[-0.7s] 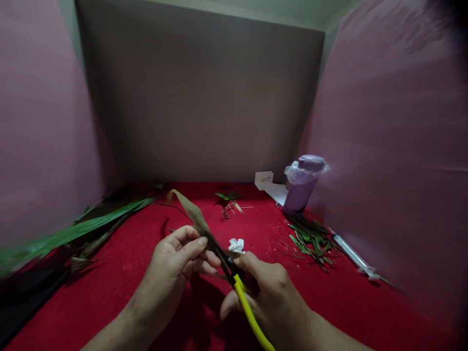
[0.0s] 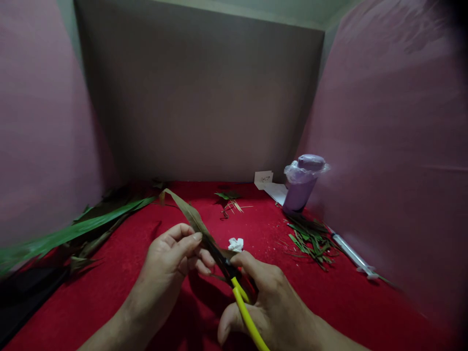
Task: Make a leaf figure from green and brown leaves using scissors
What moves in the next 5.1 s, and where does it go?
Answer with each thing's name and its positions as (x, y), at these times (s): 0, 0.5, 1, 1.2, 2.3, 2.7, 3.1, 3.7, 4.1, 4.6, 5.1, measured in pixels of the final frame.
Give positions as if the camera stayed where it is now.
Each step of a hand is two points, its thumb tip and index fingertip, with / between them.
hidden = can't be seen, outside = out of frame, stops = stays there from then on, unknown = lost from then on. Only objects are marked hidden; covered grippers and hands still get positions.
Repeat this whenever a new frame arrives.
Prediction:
left hand: (206, 234)/(200, 240) (208, 237)/(205, 241) (209, 237)/(205, 244) (208, 236)/(207, 239) (212, 241)/(213, 244) (213, 242)/(213, 245) (213, 240)/(214, 244) (210, 240)/(210, 243) (204, 232)/(205, 239) (209, 236)/(209, 241) (210, 238)/(211, 243)
right hand: (215, 335)/(225, 278) (212, 334)/(230, 272) (221, 302)/(234, 284) (226, 300)/(234, 284) (210, 330)/(230, 274) (212, 331)/(229, 276) (216, 318)/(231, 277) (217, 300)/(230, 274) (214, 327)/(228, 276) (213, 329)/(229, 272) (216, 306)/(230, 276)

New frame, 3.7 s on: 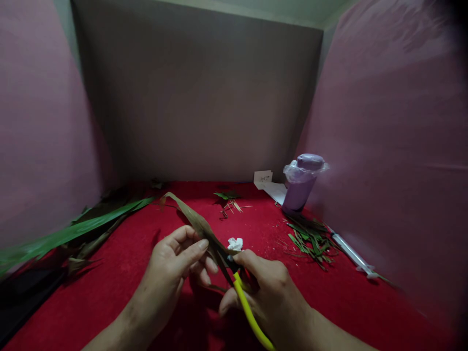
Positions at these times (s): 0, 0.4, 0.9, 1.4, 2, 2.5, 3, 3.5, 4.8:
left hand: (208, 241)/(209, 244) (202, 232)/(204, 239) (208, 237)/(208, 242) (209, 238)/(210, 243) (203, 232)/(203, 238) (206, 234)/(207, 237) (210, 238)/(212, 242) stops
right hand: (216, 301)/(229, 274) (213, 328)/(227, 277) (212, 330)/(228, 273) (215, 307)/(229, 276) (216, 303)/(231, 281) (208, 339)/(231, 283) (209, 326)/(232, 280) (215, 304)/(231, 275) (212, 323)/(231, 284)

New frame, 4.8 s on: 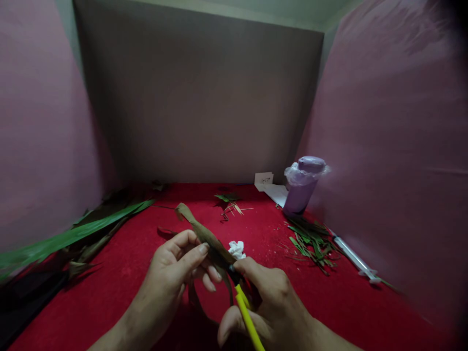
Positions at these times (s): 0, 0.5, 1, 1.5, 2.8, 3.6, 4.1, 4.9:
left hand: (213, 247)/(215, 251) (212, 247)/(214, 249) (213, 249)/(215, 253) (213, 249)/(216, 252) (202, 238)/(205, 245) (213, 247)/(212, 252) (215, 247)/(213, 252) (201, 239)/(204, 244)
right hand: (213, 331)/(233, 290) (220, 330)/(227, 285) outside/(230, 291) (218, 350)/(228, 293) (220, 334)/(232, 297) (215, 340)/(231, 294) (226, 312)/(231, 294) (218, 334)/(234, 299)

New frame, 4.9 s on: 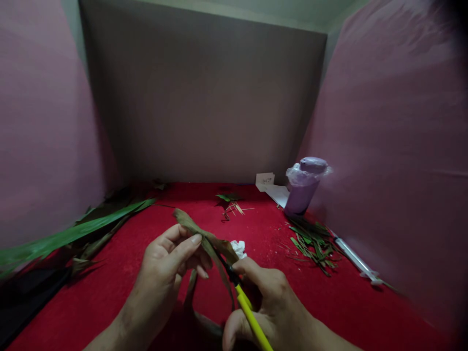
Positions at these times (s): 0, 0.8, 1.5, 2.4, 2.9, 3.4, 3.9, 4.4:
long brown leaf: (205, 240) (206, 237) (205, 236) (204, 235) (202, 232) (201, 228) (199, 228) (206, 231)
right hand: (220, 331)/(236, 297) (213, 334)/(237, 293) (221, 315)/(244, 296) (237, 287)/(238, 284) (238, 286)/(240, 289) (220, 315)/(237, 284) (222, 326)/(237, 284) (224, 322)/(236, 285)

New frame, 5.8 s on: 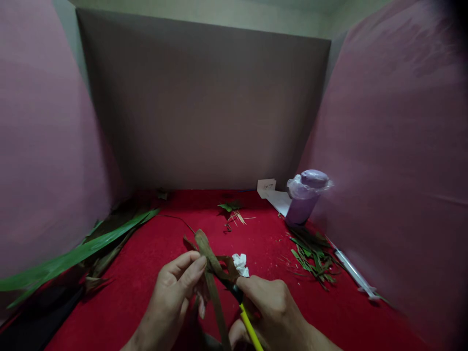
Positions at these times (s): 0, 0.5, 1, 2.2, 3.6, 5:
yellow-handled scissors: (243, 310) (242, 307) (243, 309) (243, 283) (239, 295) (240, 296)
long brown leaf: (208, 255) (208, 256) (211, 259) (215, 235) (213, 248) (216, 251)
left hand: (206, 260)/(211, 270) (212, 266)/(216, 260) (216, 271)/(214, 258) (220, 246)/(214, 231) (219, 259)/(216, 246) (223, 262)/(220, 250)
right hand: (232, 321)/(239, 301) (225, 331)/(238, 302) (224, 345)/(237, 309) (233, 319)/(224, 282) (220, 348)/(226, 295) (222, 329)/(222, 296)

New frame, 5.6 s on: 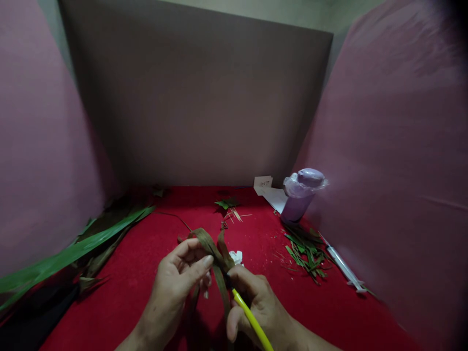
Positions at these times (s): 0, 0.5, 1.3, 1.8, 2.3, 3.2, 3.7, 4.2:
right hand: (218, 328)/(223, 298) (215, 333)/(228, 300) (216, 339)/(222, 296) (219, 331)/(220, 297) (227, 341)/(219, 295) (245, 329)/(211, 293) (245, 329)/(213, 295) (246, 316)/(215, 293)

